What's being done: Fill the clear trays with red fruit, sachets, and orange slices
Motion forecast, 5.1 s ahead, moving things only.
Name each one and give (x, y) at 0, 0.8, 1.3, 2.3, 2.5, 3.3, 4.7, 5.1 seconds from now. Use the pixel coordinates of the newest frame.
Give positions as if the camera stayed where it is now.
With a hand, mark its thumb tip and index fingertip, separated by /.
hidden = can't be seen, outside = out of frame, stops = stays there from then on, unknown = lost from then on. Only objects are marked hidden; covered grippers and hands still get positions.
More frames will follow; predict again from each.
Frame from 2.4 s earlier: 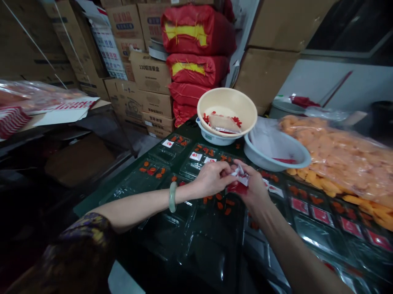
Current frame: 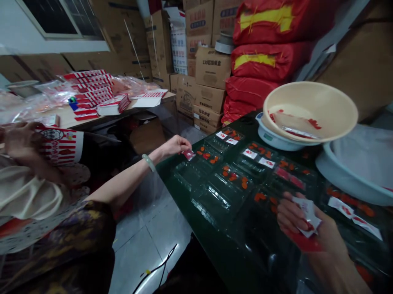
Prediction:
bunch of red and white sachets: (306, 222) (313, 229) (289, 203) (263, 218) (256, 212) (269, 218) (289, 229) hidden
red sachet: (189, 154) (197, 159) stops
white sachet with red print: hidden hidden hidden hidden (251, 197) (220, 184) (227, 184) (227, 184)
left hand: (191, 149)/(192, 151) (200, 161)/(200, 158) (300, 247)/(292, 235) (262, 200)/(251, 202) (257, 199)/(249, 199) (221, 179)/(220, 181) (301, 243)/(303, 241) (274, 197)/(273, 199)
right hand: (296, 199)/(291, 197) (304, 209)/(296, 200) (286, 189)/(287, 190) (253, 198)/(253, 195) (252, 189)/(250, 192) (260, 207)/(254, 195) (286, 204)/(288, 204) (291, 222)/(287, 216)

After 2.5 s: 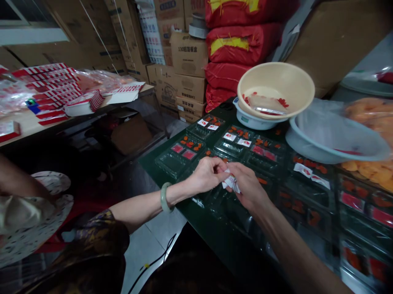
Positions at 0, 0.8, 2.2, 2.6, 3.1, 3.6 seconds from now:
bunch of red and white sachets: (231, 185) (242, 188) (259, 193) hidden hidden hidden
white sachet with red print: (225, 172) (202, 167) (206, 166) (206, 166) (206, 166) hidden
white sachet with red print: hidden hidden hidden (254, 177) (256, 186) (238, 186)
left hand: (231, 173)/(225, 175) (203, 163)/(202, 166) (265, 201)/(267, 200) (246, 169)/(245, 171) (241, 179)/(237, 179) (214, 162)/(217, 163)
right hand: (226, 165)/(226, 168) (234, 180)/(229, 171) (256, 174)/(256, 173) (258, 186)/(256, 183) (251, 181)/(252, 182) (240, 183)/(236, 183)

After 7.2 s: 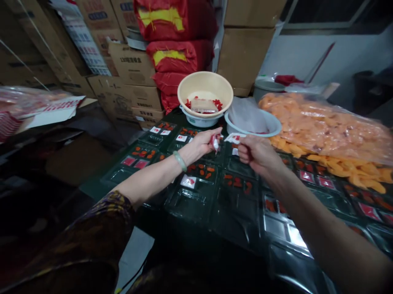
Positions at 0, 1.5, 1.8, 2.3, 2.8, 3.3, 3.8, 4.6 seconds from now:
bunch of red and white sachets: (216, 142) (187, 169) (182, 168) (182, 171) (194, 177) (213, 200) (215, 209) (231, 202)
white sachet with red print: hidden (192, 176) (201, 182) (205, 187) stops
left hand: (221, 128)/(218, 129) (188, 156)/(186, 162) (183, 158)/(182, 163) (183, 157)/(181, 164) (195, 162)/(194, 170) (220, 176)/(215, 184) (228, 185)/(223, 195) (228, 183)/(235, 191)
right hand: (237, 141)/(246, 145) (192, 188)/(197, 180) (204, 182)/(207, 189) (212, 179)/(215, 186) (233, 186)/(236, 188) (218, 186)/(222, 182) (247, 193)/(251, 196) (235, 202)/(232, 200)

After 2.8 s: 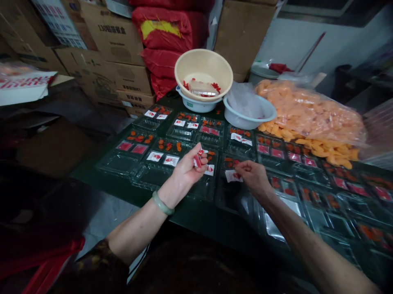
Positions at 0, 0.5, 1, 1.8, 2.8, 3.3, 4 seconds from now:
bunch of red and white sachets: (199, 159) (219, 179) (223, 187) (235, 180) hidden hidden hidden
white sachet with red print: hidden hidden (247, 172) hidden (246, 181) stops
white sachet with red print: hidden hidden hidden hidden (293, 213) (287, 202) (268, 199)
left hand: (200, 145)/(199, 152) (226, 156)/(221, 164) (234, 164)/(229, 174) (232, 164)/(240, 170) (318, 215)/(313, 215) (269, 185)/(274, 182) (253, 175)/(248, 176)
right hand: (234, 168)/(237, 169) (226, 165)/(228, 162) (252, 170)/(254, 173) (240, 179)/(237, 178) (310, 220)/(301, 229) (301, 207)/(305, 218) (307, 190)/(297, 201)

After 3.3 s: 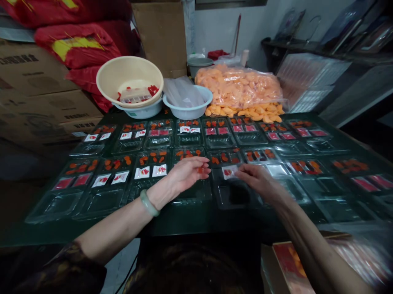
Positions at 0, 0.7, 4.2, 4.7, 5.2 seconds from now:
white sachet with red print: (230, 171) (221, 173) stops
translucent plastic bag: (183, 92) (183, 92) (198, 79) (182, 91) (182, 93)
bunch of red sachets: hidden hidden hidden (209, 103) (232, 133)
left hand: (206, 164)/(209, 160) (190, 162)/(187, 164) (180, 60)/(183, 63) (184, 81)/(182, 81) (231, 112)/(226, 120)
right hand: (235, 172)/(242, 180) (231, 157)/(231, 168) unknown

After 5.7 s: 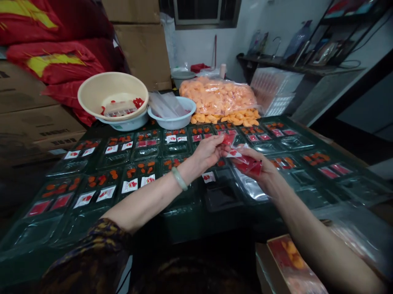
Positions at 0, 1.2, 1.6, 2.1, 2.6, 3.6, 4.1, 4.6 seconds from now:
bunch of red sachets: (247, 163) (273, 179) (280, 184) (276, 179) (305, 185) (306, 188) (315, 207) (345, 213)
red sachet: (228, 139) (241, 170) stops
white sachet with red print: hidden (258, 162) (225, 172) (228, 171) stops
red sachet: hidden hidden hidden (263, 167) (260, 155) (267, 167) stops
white sachet with red print: hidden hidden hidden hidden hidden hidden (293, 190) (302, 176)
left hand: (225, 136)/(226, 138) (262, 164)/(255, 163) (228, 170)/(224, 167) (268, 167)/(259, 179) (262, 153)/(255, 157) (274, 168)/(266, 173) (294, 185)/(285, 192) (301, 177)/(295, 176)
right hand: (237, 150)/(242, 147) (265, 168)/(269, 167) (270, 172)/(273, 169) (271, 167)/(272, 164) (303, 171)/(304, 171) (298, 175)/(301, 174) (310, 189)/(310, 192) (354, 195)/(334, 190)

